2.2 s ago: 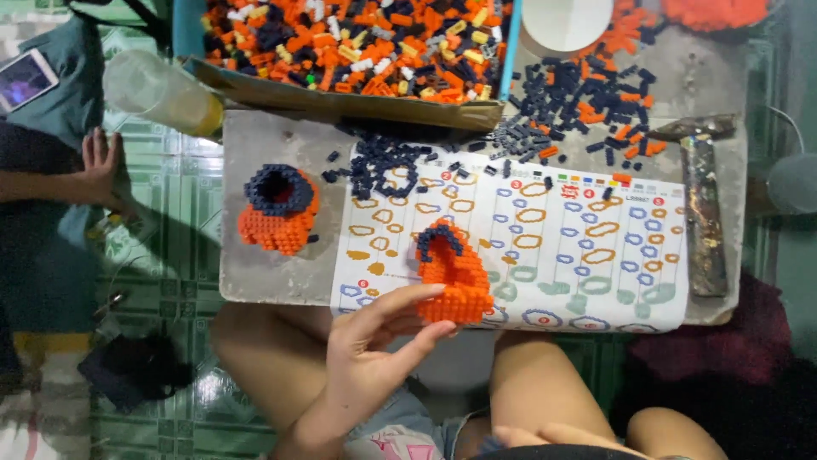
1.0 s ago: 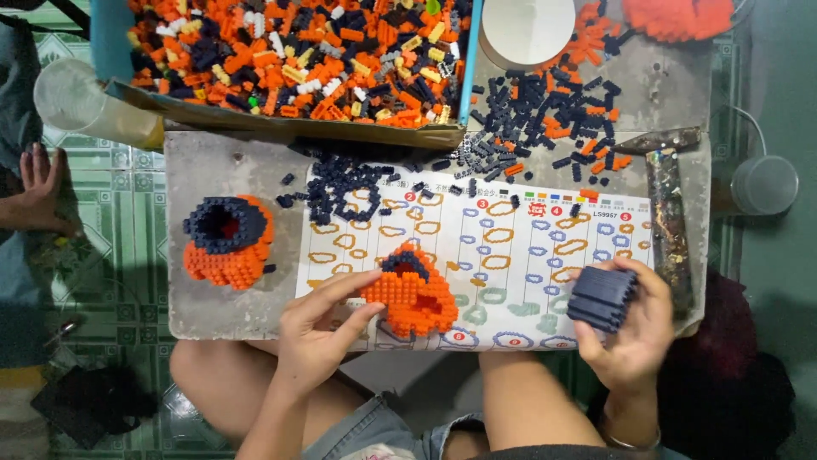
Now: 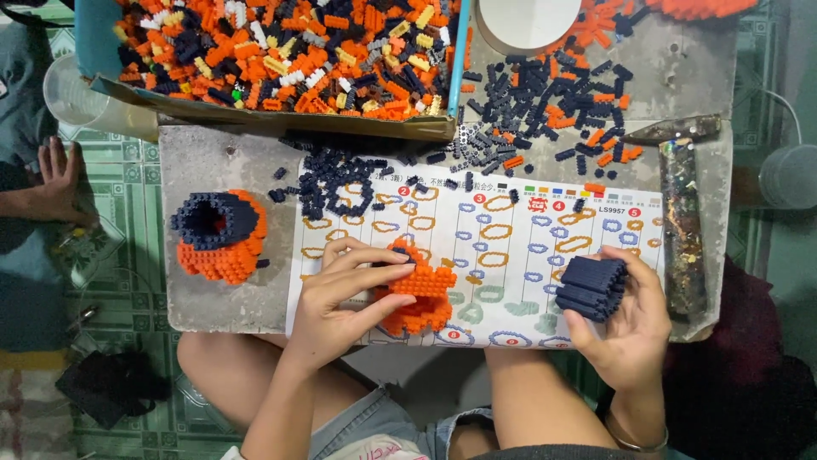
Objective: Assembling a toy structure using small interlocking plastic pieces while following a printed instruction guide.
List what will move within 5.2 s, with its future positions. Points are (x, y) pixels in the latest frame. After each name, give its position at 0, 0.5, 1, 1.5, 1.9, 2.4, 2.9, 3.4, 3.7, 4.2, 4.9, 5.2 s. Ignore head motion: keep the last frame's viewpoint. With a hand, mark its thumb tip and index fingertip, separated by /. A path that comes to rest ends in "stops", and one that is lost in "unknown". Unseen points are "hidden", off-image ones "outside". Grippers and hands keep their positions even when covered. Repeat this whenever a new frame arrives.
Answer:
small flat orange brick plate: (424, 281) (422, 280) (422, 281) (397, 294) (414, 284) (422, 289) stops
navy blue brick tube: (591, 287) (591, 285) (591, 285) (593, 284) (593, 284) (594, 286) (593, 286) (590, 287) (584, 307) (535, 322) (550, 308) (564, 294)
left hand: (410, 308)/(409, 274) (407, 304)/(408, 271) (407, 302)/(402, 265) (391, 295)/(394, 245) (399, 312)/(406, 269) (397, 313)/(410, 268) stops
right hand: (571, 319)/(610, 252) (569, 315)/(608, 250) (571, 316)/(608, 250) (573, 314)/(611, 248) (572, 315)/(611, 247) (573, 316)/(612, 248) (572, 316)/(611, 250) (568, 318)/(608, 251) (567, 339)/(592, 270) (545, 368)/(512, 298) (545, 348)/(542, 275) (594, 308)/(539, 251)

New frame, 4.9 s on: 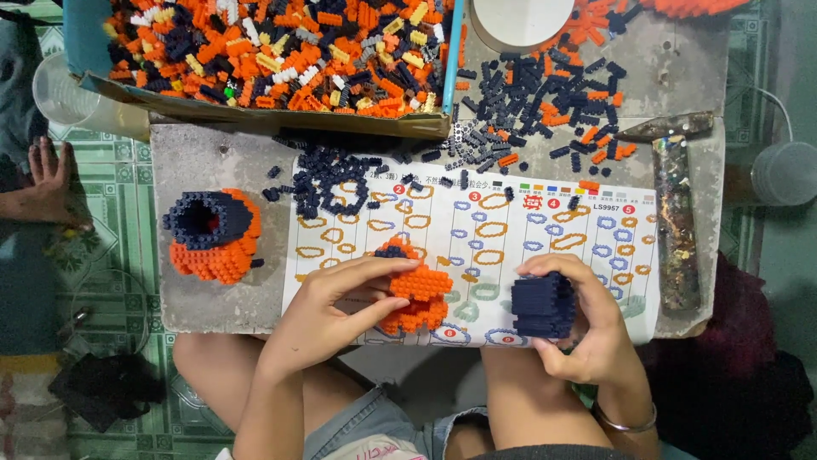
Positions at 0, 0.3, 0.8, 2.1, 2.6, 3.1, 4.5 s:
small flat orange brick plate: (420, 285) (418, 284) (471, 426) (486, 441) (491, 440) (488, 441) (421, 441)
navy blue brick tube: (544, 307) (558, 293) (538, 345) (529, 381) (524, 379) (521, 383) (624, 369)
left hand: (396, 309)/(410, 268) (396, 311)/(409, 268) (440, 454)/(465, 398) outside/(469, 416) outside/(474, 407) outside/(475, 406) outside/(411, 419)
right hand: (539, 346)/(536, 274) (587, 306)/(533, 250) (585, 349)/(502, 296) (566, 411)/(498, 323) (552, 414)/(497, 317) (543, 422)/(498, 323) (638, 420)/(635, 300)

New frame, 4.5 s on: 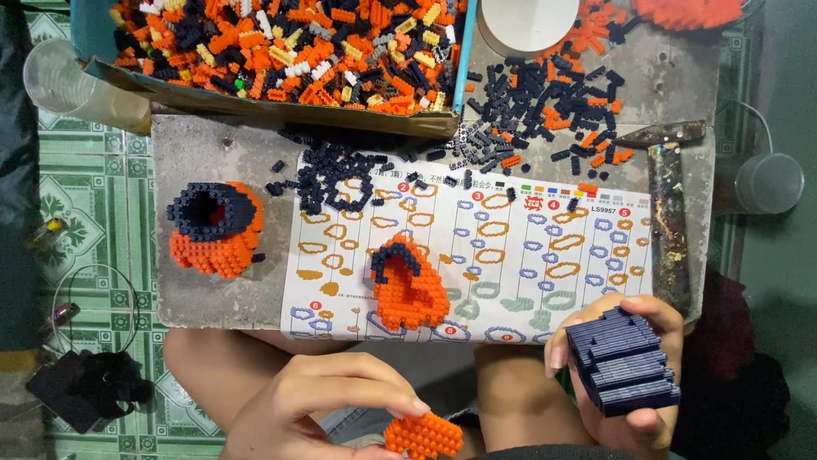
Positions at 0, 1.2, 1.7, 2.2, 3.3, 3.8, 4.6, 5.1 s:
small flat orange brick plate: (424, 436) (444, 432) (456, 417) (469, 425) (468, 426) (466, 427) (469, 426) (468, 419)
navy blue brick tube: (620, 363) (593, 368) (554, 370) (517, 376) (511, 379) (510, 378) (511, 380) (518, 378)
left hand: (391, 458)/(414, 414) outside/(432, 411) (429, 453)/(441, 380) (442, 459)/(450, 385) (442, 459)/(445, 388) outside/(445, 389) outside/(451, 391) (447, 456)/(453, 385)
right hand: (636, 412)/(630, 297) (597, 413)/(601, 302) (568, 418)/(545, 306) (530, 420)/(500, 321) (520, 424)/(493, 326) (514, 426)/(494, 325) (515, 426)/(492, 325) (497, 427)/(508, 327)

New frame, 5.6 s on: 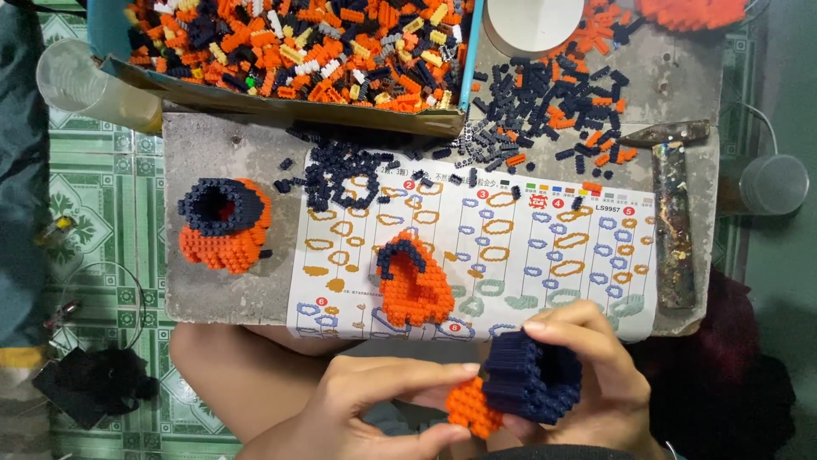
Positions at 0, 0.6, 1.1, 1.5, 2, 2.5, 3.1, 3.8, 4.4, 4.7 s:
small flat orange brick plate: (474, 406) (469, 376) (470, 389) (477, 381) (486, 368) (481, 384) (463, 356) (480, 337) (495, 260) (566, 263)
navy blue brick tube: (531, 377) (538, 378) (544, 398) (548, 407) (556, 404) (551, 410) (530, 376) (554, 334) (550, 239) (642, 255)
left hand: (453, 441)/(465, 373) (457, 406)/(474, 355) (478, 447)/(464, 332) (511, 432)/(470, 327) (513, 441)/(491, 365) (507, 450)/(480, 376) (498, 427)/(474, 348) (399, 394)/(399, 287) (361, 283)/(356, 254) (420, 336)/(382, 238)
right hand: (504, 419)/(531, 329) (537, 422)/(538, 365) (542, 427)/(573, 370) (566, 407)/(573, 386) (571, 407)/(586, 386) (567, 412)/(579, 395) (511, 407)/(534, 403) (512, 357)/(577, 289) (521, 281)/(578, 196) (591, 282)/(702, 210)

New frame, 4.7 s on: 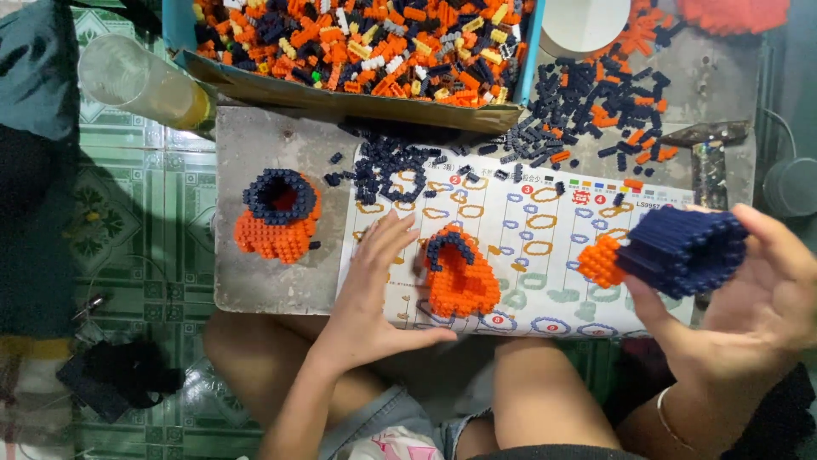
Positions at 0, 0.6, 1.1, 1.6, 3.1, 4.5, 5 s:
small flat orange brick plate: (603, 261) (483, 303) (489, 315) (463, 306) (501, 329) (394, 293) (393, 294)
navy blue brick tube: (680, 253) (538, 302) (544, 331) (603, 380) (553, 324) (573, 247) (463, 247)
left hand: (451, 333)/(419, 234) (478, 324)/(483, 276) (494, 331)/(505, 304) (461, 318)/(477, 293) (488, 345)/(515, 322) (392, 267)/(417, 263) (388, 270)/(412, 261)
right hand: (627, 279)/(742, 210) (509, 331)/(563, 268) (516, 348)/(583, 324) (622, 405)/(659, 358) (520, 358)/(576, 278) (544, 273)/(585, 213) (470, 280)/(470, 211)

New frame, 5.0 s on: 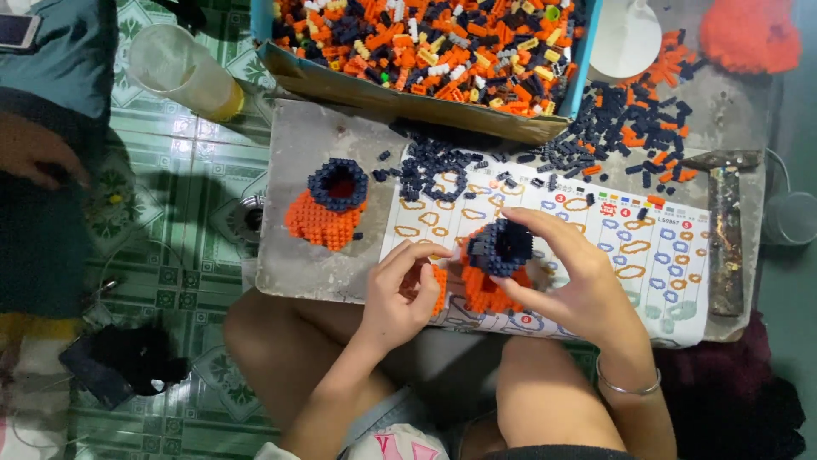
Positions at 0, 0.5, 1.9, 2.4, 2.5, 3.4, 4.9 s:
small flat orange brick plate: (433, 289) (431, 288) (441, 269) (442, 268) (443, 269) (214, 316) hidden
navy blue brick tube: (499, 248) (497, 247) (499, 238) (498, 241) (500, 243) (507, 238) (404, 418)
left hand: (428, 266)/(453, 258) (428, 267)/(451, 256) (427, 244)/(448, 237) (426, 245)/(447, 238) (428, 248)/(447, 239) (198, 312)/(202, 310) (383, 410)/(422, 361)
right hand: (502, 280)/(510, 214) (495, 279)/(504, 214) (486, 274)/(510, 209) (484, 274)/(509, 208) (485, 275)/(511, 209) (500, 274)/(526, 208) (441, 373)/(448, 343)

